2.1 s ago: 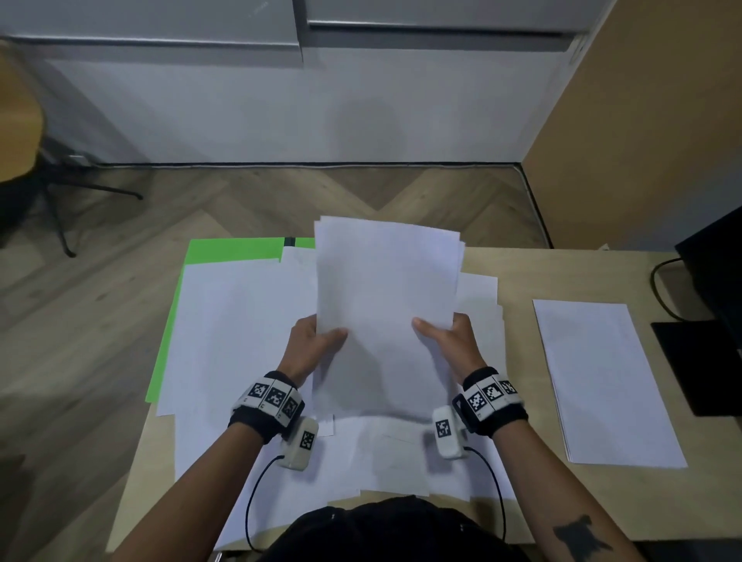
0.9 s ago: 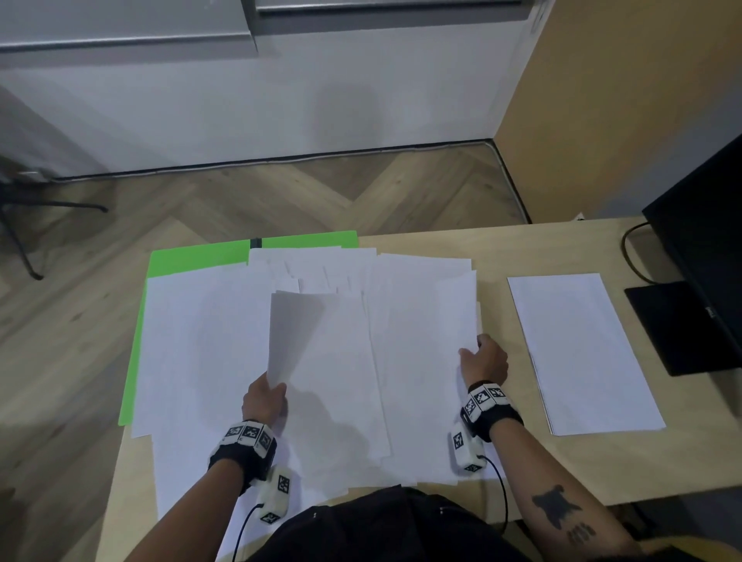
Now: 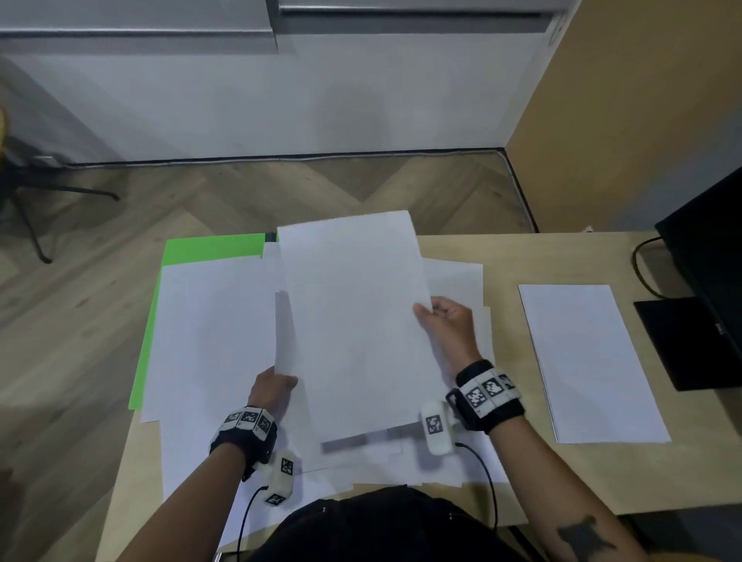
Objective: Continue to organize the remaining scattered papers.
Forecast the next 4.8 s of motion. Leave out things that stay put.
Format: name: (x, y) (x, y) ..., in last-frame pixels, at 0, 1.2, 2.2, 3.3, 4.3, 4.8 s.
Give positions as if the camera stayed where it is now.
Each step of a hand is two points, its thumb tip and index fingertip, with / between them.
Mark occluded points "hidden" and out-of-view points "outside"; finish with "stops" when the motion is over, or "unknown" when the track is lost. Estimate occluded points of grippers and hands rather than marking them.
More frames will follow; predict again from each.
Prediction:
stack of white papers: (304, 406) (333, 374) stops
white paper sheet: hidden (438, 379) (446, 289) (348, 373) hidden hidden
left hand: (291, 385)/(293, 383) (298, 372)/(294, 374) (298, 373)/(294, 374) (293, 363)/(294, 377) (300, 370)/(296, 376) (299, 371)/(295, 375)
right hand: (411, 308)/(413, 313) (435, 358)/(469, 349) (489, 289)/(496, 307) (408, 346)/(407, 337) (454, 363)/(490, 354) (461, 367)/(494, 357)

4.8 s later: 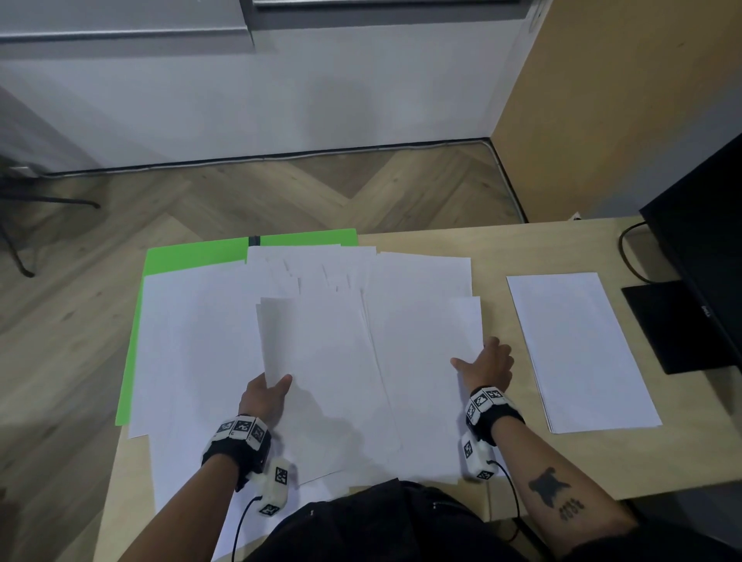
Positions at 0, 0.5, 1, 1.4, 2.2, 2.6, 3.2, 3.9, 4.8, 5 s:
white paper sheet: (432, 382) (430, 382) (428, 376) (449, 277) (361, 372) (329, 375) hidden hidden hidden hidden
white paper sheet: hidden hidden hidden hidden hidden hidden (422, 387) (416, 384) (417, 264) (393, 274)
right hand: (453, 363)/(485, 351) (453, 364)/(479, 351) (480, 356)/(481, 369) (489, 277)/(504, 301) (410, 333)/(408, 320) (385, 343)/(377, 327) (425, 351)/(427, 341) (448, 348)/(455, 347) (459, 268)/(453, 261) (442, 267)/(436, 258)

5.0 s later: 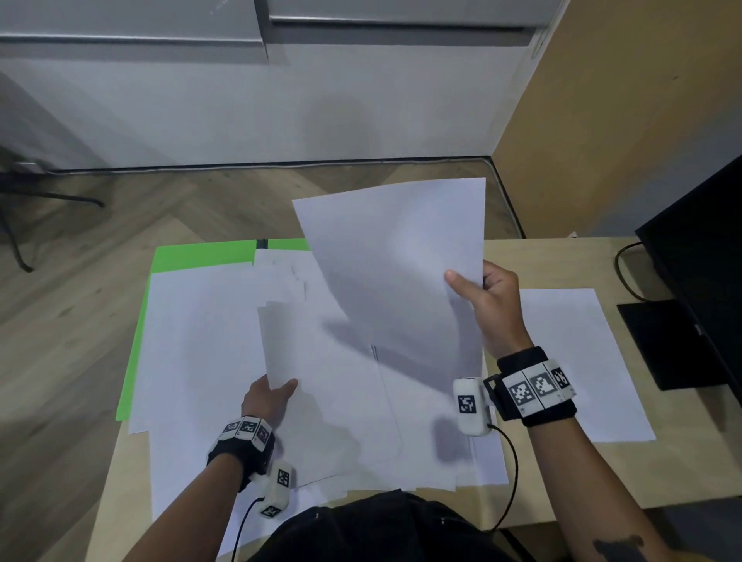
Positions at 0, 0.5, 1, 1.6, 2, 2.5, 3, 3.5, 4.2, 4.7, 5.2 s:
stack of white papers: (326, 386) (310, 386) (325, 384) stops
white paper sheet: (403, 278) (377, 365) (331, 373) hidden hidden hidden hidden hidden hidden hidden hidden
white paper sheet: hidden hidden hidden (418, 393) (418, 394) (417, 392) (446, 311) (378, 282) (354, 375) (331, 378) hidden
right hand: (450, 273)/(445, 265) (416, 325)/(415, 322) (380, 343)/(371, 330) (428, 359)/(428, 346) (456, 367)/(466, 354) (439, 369)/(447, 360) (476, 303)/(476, 300) (424, 280)/(421, 272) (401, 345)/(403, 328) (370, 350)/(365, 337) (443, 360)/(448, 349)

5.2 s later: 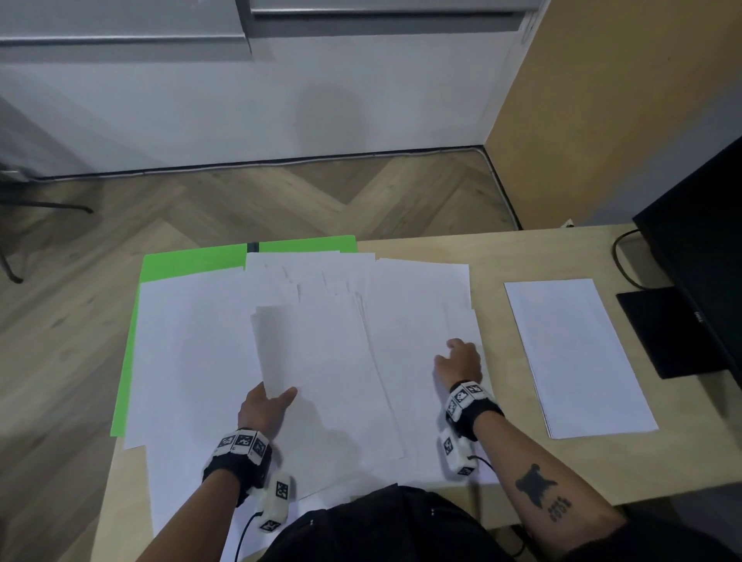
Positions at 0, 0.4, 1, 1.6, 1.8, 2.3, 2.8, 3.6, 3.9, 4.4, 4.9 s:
white paper sheet: (417, 392) (415, 392) (416, 385) (434, 351) (466, 313) (343, 345) (332, 367) (326, 384) hidden hidden hidden
right hand: (442, 358)/(446, 347) (445, 365)/(451, 355) (449, 364)/(462, 365) (485, 318)/(507, 334) (495, 290)/(514, 312) (361, 344)/(394, 347) (380, 309)/(410, 316) (360, 351)/(357, 342) (422, 349)/(422, 337) (476, 369)/(515, 352) (489, 357)/(502, 353)

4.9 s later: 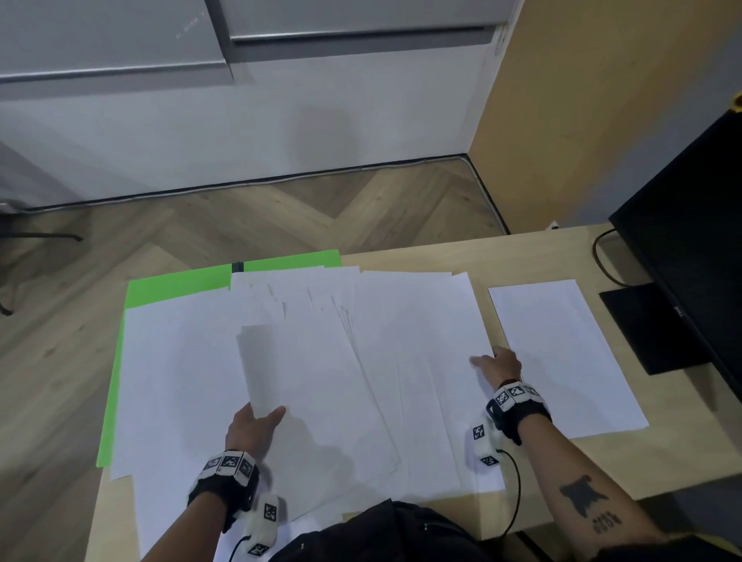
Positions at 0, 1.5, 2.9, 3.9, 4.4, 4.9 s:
stack of white papers: (315, 408) (312, 393) (366, 262) (361, 340) (359, 336) (360, 342)
white paper sheet: (441, 351) (315, 381) hidden hidden hidden hidden
left hand: (283, 408)/(273, 407) (277, 398)/(268, 406) (317, 313)/(321, 310) (324, 346)/(317, 329) (324, 351)/(315, 328) (327, 370)/(321, 350)
right hand: (476, 363)/(489, 359) (359, 380)/(367, 362) (410, 280)/(418, 259) (405, 326)/(408, 304) (393, 331)/(396, 312) (391, 356)/(393, 336)

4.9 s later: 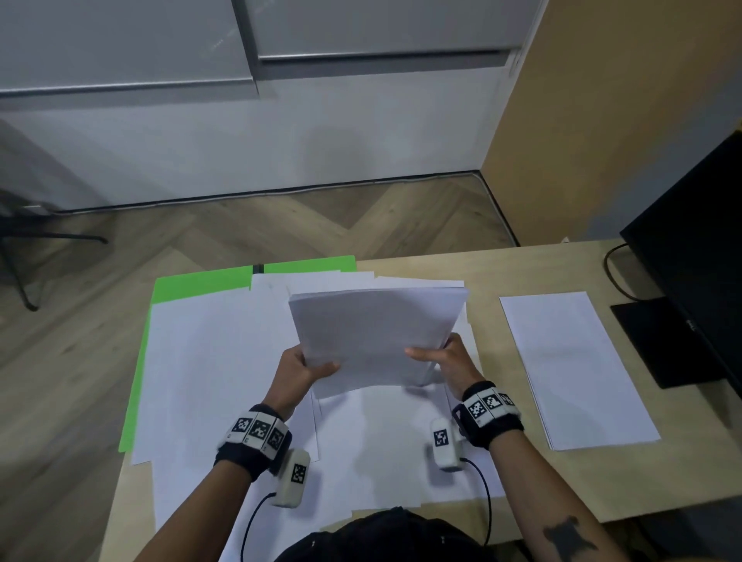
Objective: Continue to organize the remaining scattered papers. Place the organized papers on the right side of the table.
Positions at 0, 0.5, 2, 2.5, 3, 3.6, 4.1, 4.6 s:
stack of white papers: (376, 340) (370, 344) (519, 359) (564, 370) (575, 367) stops
left hand: (343, 364)/(338, 346) (334, 367)/(330, 351) (467, 352)/(461, 345) (519, 372)/(521, 368) (531, 363)/(526, 356) (534, 371)/(532, 370) (465, 365)/(445, 348) (312, 395)/(282, 382)
right hand: (405, 354)/(407, 336) (397, 363)/(400, 346) (564, 357)/(564, 347) (604, 373)/(606, 365) (621, 368)/(620, 359) (611, 360)/(615, 360) (541, 343)/(539, 330) (388, 371)/(393, 347)

